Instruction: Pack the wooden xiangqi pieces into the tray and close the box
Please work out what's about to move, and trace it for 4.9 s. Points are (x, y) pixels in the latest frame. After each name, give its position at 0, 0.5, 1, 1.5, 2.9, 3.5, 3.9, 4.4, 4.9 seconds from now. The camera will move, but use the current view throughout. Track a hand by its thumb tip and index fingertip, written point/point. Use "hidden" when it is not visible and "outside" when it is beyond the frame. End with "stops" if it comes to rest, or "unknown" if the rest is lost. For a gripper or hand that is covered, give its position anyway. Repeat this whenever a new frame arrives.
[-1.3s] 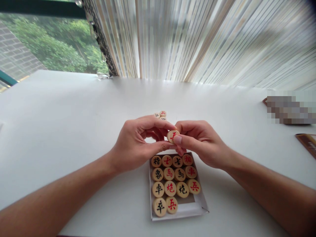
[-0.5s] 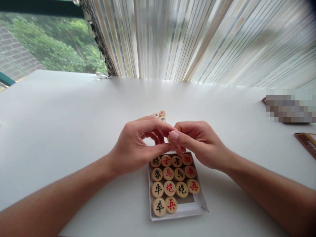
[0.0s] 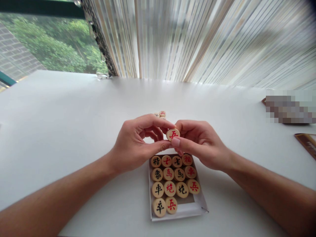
round wooden xiangqi piece with red soldier character: (173, 135) (172, 131) (170, 128) (172, 132) (174, 136) (172, 131) (171, 127) stops
left hand: (176, 145)/(174, 131) (176, 135)/(174, 127) (176, 132)/(172, 124) (174, 141)/(179, 126) (174, 144)/(181, 133) (173, 140)/(179, 125) (168, 135)/(175, 119) (169, 133)/(170, 120) (171, 131)/(171, 126)
right hand: (165, 148)/(177, 149) (163, 147)/(170, 138) (165, 141)/(172, 128) (167, 145)/(174, 137) (166, 147)/(176, 142) (168, 146)/(176, 129) (168, 137)/(175, 125) (170, 137)/(169, 121) (168, 136)/(169, 128)

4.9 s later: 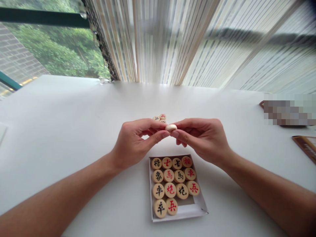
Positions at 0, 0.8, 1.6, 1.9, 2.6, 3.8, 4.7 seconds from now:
round wooden xiangqi piece with red soldier character: (171, 128) (173, 138) (172, 136) (173, 138) (172, 135) (171, 132) (179, 197)
left hand: (171, 134)/(171, 128) (173, 144)/(178, 136) (176, 143)/(176, 133) (173, 144)/(177, 137) (174, 143)/(177, 132) (160, 133)/(166, 129) (164, 135)/(164, 140)
right hand: (168, 138)/(169, 130) (165, 152)/(174, 142) (169, 148)/(174, 142) (165, 147)/(174, 144) (173, 139)/(175, 145) (167, 143)/(171, 131) (180, 201)/(178, 194)

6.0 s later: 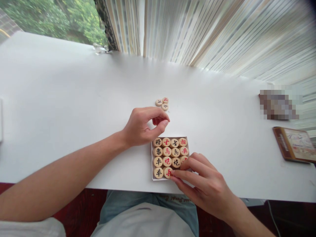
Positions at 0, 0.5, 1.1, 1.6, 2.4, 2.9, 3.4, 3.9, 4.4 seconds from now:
left hand: (166, 121)/(167, 125) (165, 121)/(166, 126) (1, 104)/outside outside (156, 96)/(159, 93) (152, 98)/(155, 94) (157, 105)/(161, 94) (158, 106)/(161, 97) (157, 108)/(161, 99)
right hand: (175, 175)/(172, 176) (185, 139)/(184, 141) (180, 111)/(179, 112) (178, 112)/(177, 112) (182, 107)/(178, 109) (182, 107)/(179, 110) (182, 109)/(179, 111) stops

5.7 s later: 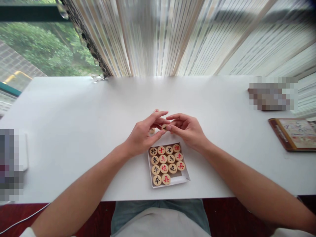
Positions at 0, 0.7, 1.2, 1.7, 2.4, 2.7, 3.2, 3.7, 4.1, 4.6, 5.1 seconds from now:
left hand: (166, 132)/(169, 113) (169, 130)/(168, 125) (169, 130)/(167, 127) (172, 131)/(170, 127) (170, 131)/(171, 122) (171, 133)/(172, 125) (172, 132)/(172, 124) (171, 130)/(170, 122) (172, 131)/(171, 125) (172, 134)/(173, 125) (170, 131)/(169, 122)
right hand: (165, 128)/(166, 121) (165, 134)/(169, 127) (167, 130)/(167, 125) (168, 131)/(168, 128) (169, 130)/(166, 122) (167, 135)/(166, 125) (167, 139)/(169, 128) (167, 138)/(168, 127) (167, 132)/(168, 129) (167, 134)/(167, 129) (168, 134)/(170, 124)

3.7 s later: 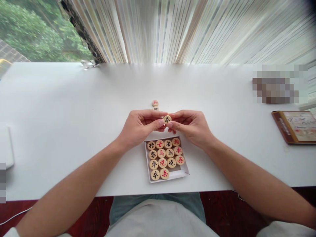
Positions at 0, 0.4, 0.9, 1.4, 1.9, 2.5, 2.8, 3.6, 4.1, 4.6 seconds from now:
round wooden xiangqi piece with black soldier character: (167, 120) (169, 120) (169, 122) (167, 118) (168, 119) (168, 118) (168, 118) (168, 123) (169, 121) (179, 150)
left hand: (170, 122)/(169, 114) (171, 124)/(171, 117) (172, 127)/(173, 117) (169, 124)/(168, 114) (169, 124)/(168, 118) (168, 124)/(167, 115) (170, 124)/(168, 114) (171, 131)/(173, 119) (172, 127)/(170, 122) (177, 152)/(182, 150)
right hand: (166, 131)/(167, 119) (166, 125)/(167, 121) (166, 127)/(166, 121) (167, 127)/(169, 116) (165, 127)/(169, 119) (168, 126)/(168, 112) (166, 128)/(165, 113) (170, 122)/(168, 130) (168, 131)/(167, 125) (183, 166)/(174, 147)

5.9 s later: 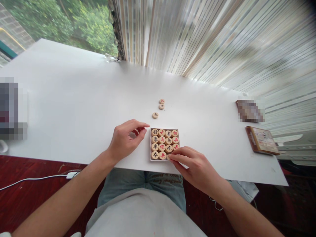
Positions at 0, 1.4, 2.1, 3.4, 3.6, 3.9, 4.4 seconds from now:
left hand: (145, 130)/(149, 128) (145, 130)/(149, 129) (155, 106)/(157, 105) (155, 105)/(154, 105) (158, 106)/(157, 105) (164, 104)/(161, 106) (166, 104)/(165, 106)
right hand: (173, 160)/(167, 159) (172, 159)/(169, 159) (172, 104)/(172, 108) (159, 108)/(163, 109) (159, 109)/(161, 107) (158, 108)/(158, 104) (161, 104)/(161, 103)

